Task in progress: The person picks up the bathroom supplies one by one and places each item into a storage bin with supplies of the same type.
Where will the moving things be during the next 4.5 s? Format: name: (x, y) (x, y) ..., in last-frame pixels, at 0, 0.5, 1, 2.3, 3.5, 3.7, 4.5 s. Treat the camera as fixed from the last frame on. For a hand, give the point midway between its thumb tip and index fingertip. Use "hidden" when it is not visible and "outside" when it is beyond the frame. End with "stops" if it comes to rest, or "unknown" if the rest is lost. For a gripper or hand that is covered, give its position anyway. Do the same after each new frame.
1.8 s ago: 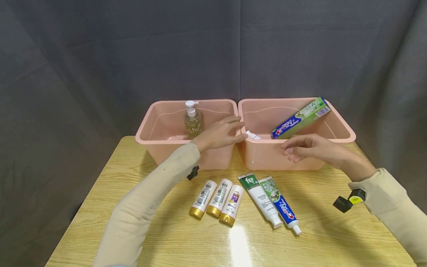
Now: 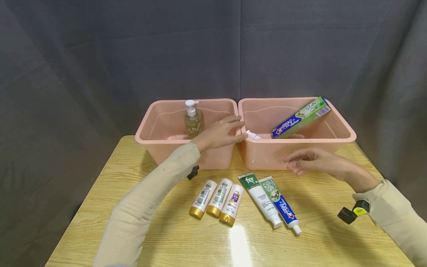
right hand: (286, 161) (288, 164) (288, 167) (286, 180) (280, 184) stops

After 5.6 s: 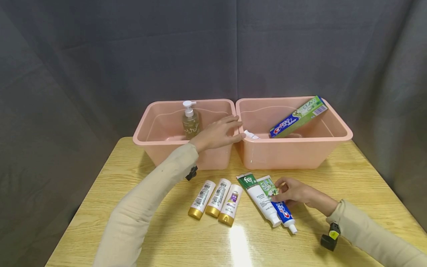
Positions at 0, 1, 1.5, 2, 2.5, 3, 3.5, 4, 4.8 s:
blue and green Crest toothpaste tube: (277, 202) (277, 202) (277, 200) (278, 198) (279, 197) (279, 196) (279, 193) stops

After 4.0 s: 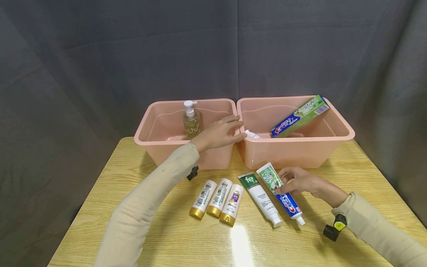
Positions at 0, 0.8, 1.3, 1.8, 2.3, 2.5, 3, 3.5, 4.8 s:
blue and green Crest toothpaste tube: (280, 192) (281, 190) (281, 188) (281, 186) (279, 185) (278, 183) (276, 179) (276, 173) (274, 157)
right hand: (273, 183) (274, 182) (274, 181) (275, 178) (274, 177) (274, 176) (272, 172) (272, 167) (271, 149)

